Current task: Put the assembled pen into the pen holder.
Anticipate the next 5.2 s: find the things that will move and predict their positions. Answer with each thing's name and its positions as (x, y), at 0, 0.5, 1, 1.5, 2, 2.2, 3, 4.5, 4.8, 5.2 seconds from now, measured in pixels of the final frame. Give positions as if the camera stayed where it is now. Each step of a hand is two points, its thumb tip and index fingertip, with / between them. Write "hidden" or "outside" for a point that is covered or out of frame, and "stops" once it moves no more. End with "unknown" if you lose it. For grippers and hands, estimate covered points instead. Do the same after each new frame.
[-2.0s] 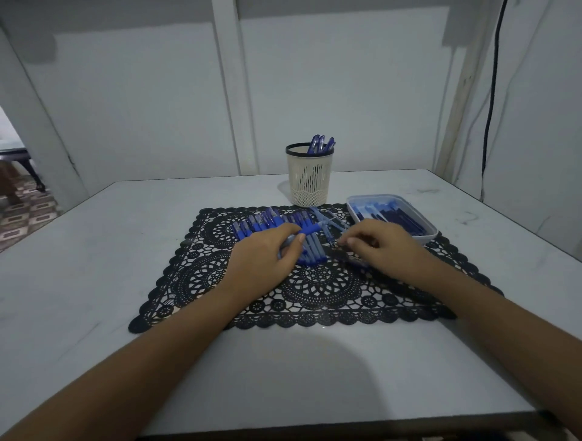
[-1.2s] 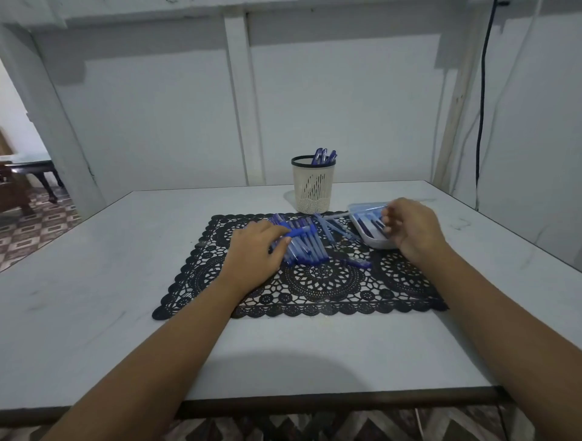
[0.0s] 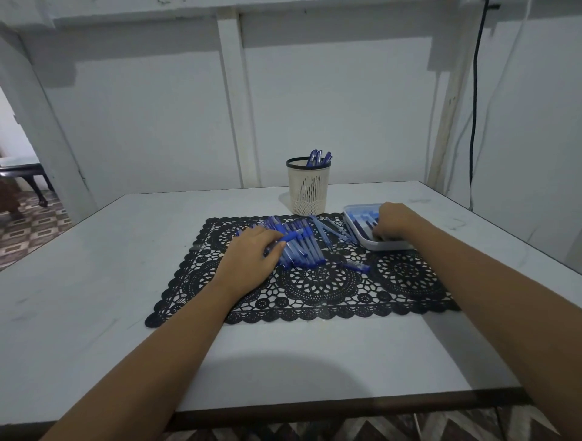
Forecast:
blue ballpoint pen: (286, 238) (286, 238) (289, 242) (289, 246) (299, 246) (309, 251) (304, 249) (311, 252) (312, 253) (300, 249)
dark blue ink refill: (375, 225) (350, 216) (344, 238) (335, 242) (332, 237) (322, 249) hidden hidden hidden hidden
clear blue pen cap: (356, 267) (356, 267) (356, 267) (356, 267) (356, 267) (356, 267) (356, 267) hidden hidden (346, 254)
small pen tip cone: hidden hidden hidden hidden hidden hidden (344, 239) (338, 248) (335, 251) (325, 245)
left hand: (283, 240)/(282, 237) (282, 241)/(283, 235) (286, 243)/(287, 237) (287, 246)/(288, 241) (296, 247)/(297, 241) (308, 254)/(310, 248) (301, 250)/(304, 245) (309, 253)/(312, 247) (309, 256)/(311, 248) (298, 250)/(301, 242)
right hand: (378, 233)/(384, 230) (363, 217)/(353, 213) (363, 242)/(353, 236) (367, 248)/(354, 241) (350, 234)/(346, 234) (331, 248)/(327, 245) (344, 237)/(341, 235) (332, 249)/(334, 251) (333, 251)/(334, 256) (347, 257)/(349, 254)

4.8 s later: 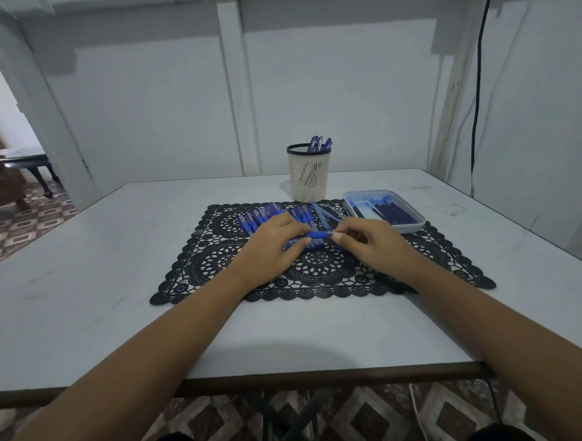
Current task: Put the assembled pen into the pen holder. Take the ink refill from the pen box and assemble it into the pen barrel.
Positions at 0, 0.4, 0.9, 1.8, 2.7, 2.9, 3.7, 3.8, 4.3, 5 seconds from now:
blue ballpoint pen: (311, 236) (300, 232) (311, 237) (280, 120) hidden hidden hidden hidden hidden hidden
blue ballpoint pen: hidden hidden hidden (255, 238) (255, 238) (255, 238) (251, 245) (251, 244) (246, 245) (236, 208)
clear blue pen cap: hidden (344, 238) (338, 233) (273, 88) hidden hidden hidden hidden hidden hidden
left hand: (308, 239)/(310, 232) (297, 233)/(300, 227) (307, 237)/(310, 231) (282, 117)/(280, 113) (273, 164)/(276, 167) (252, 212)/(249, 216) (253, 232)/(239, 239) (255, 233)/(243, 250) (240, 228)/(229, 233) (235, 207)/(231, 206)
right hand: (332, 234)/(333, 239) (346, 241)/(347, 238) (334, 236)/(329, 233) (339, 238)/(334, 232) (338, 240)/(332, 231) (339, 242)/(333, 233) (340, 241)/(334, 233) (340, 241)/(334, 233) (339, 240)/(333, 230) (342, 237)/(334, 220)

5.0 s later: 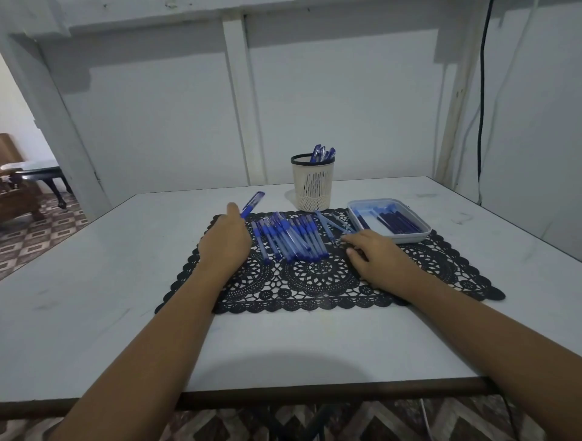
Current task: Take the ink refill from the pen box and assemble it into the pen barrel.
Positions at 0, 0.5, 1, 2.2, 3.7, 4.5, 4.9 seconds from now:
blue ballpoint pen: (240, 218) (315, 244) (327, 247) (312, 241) (318, 248) (311, 243) (313, 245)
clear blue pen cap: (256, 199) (329, 243) (341, 246) (351, 258) stops
left hand: (239, 217)/(235, 216) (316, 243)/(316, 238) (328, 247)/(322, 249) (308, 242)/(310, 239) (314, 248)/(319, 244) (306, 242)/(311, 241) (309, 245)/(314, 241)
right hand: (345, 247)/(338, 230) (331, 252)/(333, 239) (332, 244)/(334, 240) (352, 227)/(346, 223) (335, 254)/(337, 234) (358, 252)/(351, 251) (353, 228)/(344, 222)

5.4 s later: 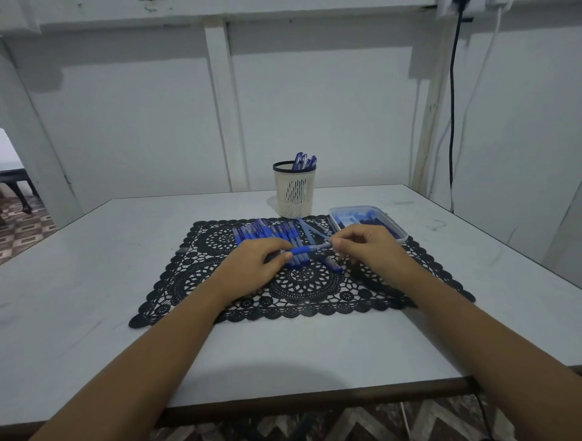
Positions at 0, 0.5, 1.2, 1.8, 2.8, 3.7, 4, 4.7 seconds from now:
blue ballpoint pen: (294, 252) (280, 246) (280, 247) (282, 248) (281, 246) (282, 240) stops
empty clear ink refill: (320, 246) (337, 208) (318, 229) (318, 229) (318, 229) hidden hidden hidden
dark blue ink refill: hidden (345, 230) (345, 230) (347, 230) (337, 211) (327, 234) stops
left hand: (290, 252)/(295, 249) (277, 244)/(279, 243) (278, 245)/(281, 244) (280, 247)/(282, 245) (278, 245)/(281, 244) (277, 239)/(281, 237) stops
right hand: (332, 241)/(328, 242) (355, 207)/(353, 208) (352, 229)/(356, 233) (349, 234)/(364, 233) (347, 218)/(341, 211) (346, 240)/(338, 234) stops

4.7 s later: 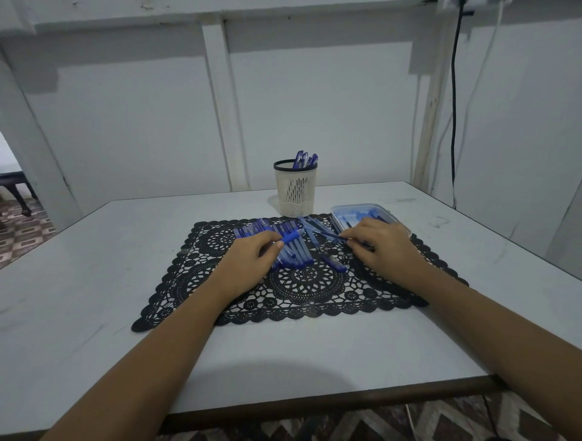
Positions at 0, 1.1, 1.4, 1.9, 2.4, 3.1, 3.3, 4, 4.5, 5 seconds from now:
blue ballpoint pen: (285, 240) (301, 250) (299, 250) (299, 249) (300, 251) (306, 249) (305, 249) (309, 254) stops
dark blue ink refill: (331, 235) (319, 246) hidden hidden hidden hidden hidden hidden hidden hidden
left hand: (280, 239)/(284, 235) (296, 251)/(301, 246) (296, 250)/(300, 245) (295, 250)/(299, 245) (295, 252)/(299, 247) (303, 250)/(306, 244) (300, 251)/(304, 245) (305, 255)/(309, 251) stops
right hand: (349, 241)/(340, 236) (329, 250)/(318, 230) (340, 240)/(338, 238) (351, 252)/(333, 241) (341, 240)/(336, 236) (332, 237)/(331, 249) (334, 242)/(334, 254) (331, 251)/(332, 250) (331, 249)/(333, 253) (333, 242)/(336, 257)

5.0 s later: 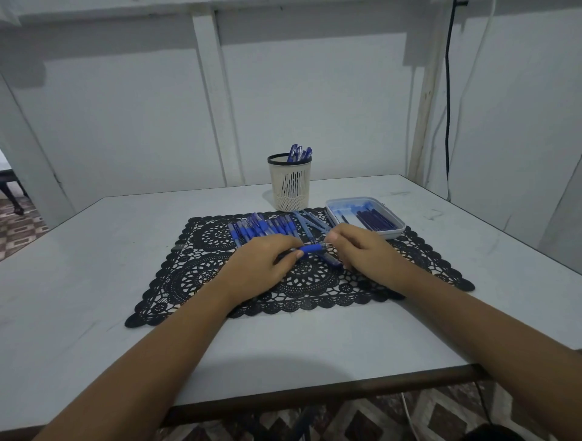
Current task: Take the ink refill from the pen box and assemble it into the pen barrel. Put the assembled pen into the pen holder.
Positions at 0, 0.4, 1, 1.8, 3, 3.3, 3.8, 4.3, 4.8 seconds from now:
blue ballpoint pen: (305, 249) (306, 249) (301, 242) (300, 245) (295, 151) hidden hidden hidden hidden
blue ballpoint pen: hidden hidden hidden hidden hidden (240, 243) (235, 240) (227, 217) (309, 251)
clear blue pen cap: (331, 260) (331, 260) (329, 258) (324, 241) (300, 133) hidden hidden hidden hidden
left hand: (302, 250)/(306, 246) (303, 250)/(307, 245) (298, 244)/(298, 239) (295, 245)/(300, 239) (290, 153)/(293, 155) (266, 148)/(270, 150) (242, 235)/(225, 242) (223, 217)/(220, 219) (307, 245)/(308, 244)
right hand: (327, 235)/(330, 250) (326, 234)/(333, 256) (323, 246)/(326, 247) (327, 239)/(321, 237) (321, 250)/(314, 232) (321, 250)/(314, 236) (322, 253)/(316, 239) (325, 246)/(320, 220) (316, 247)/(316, 242)

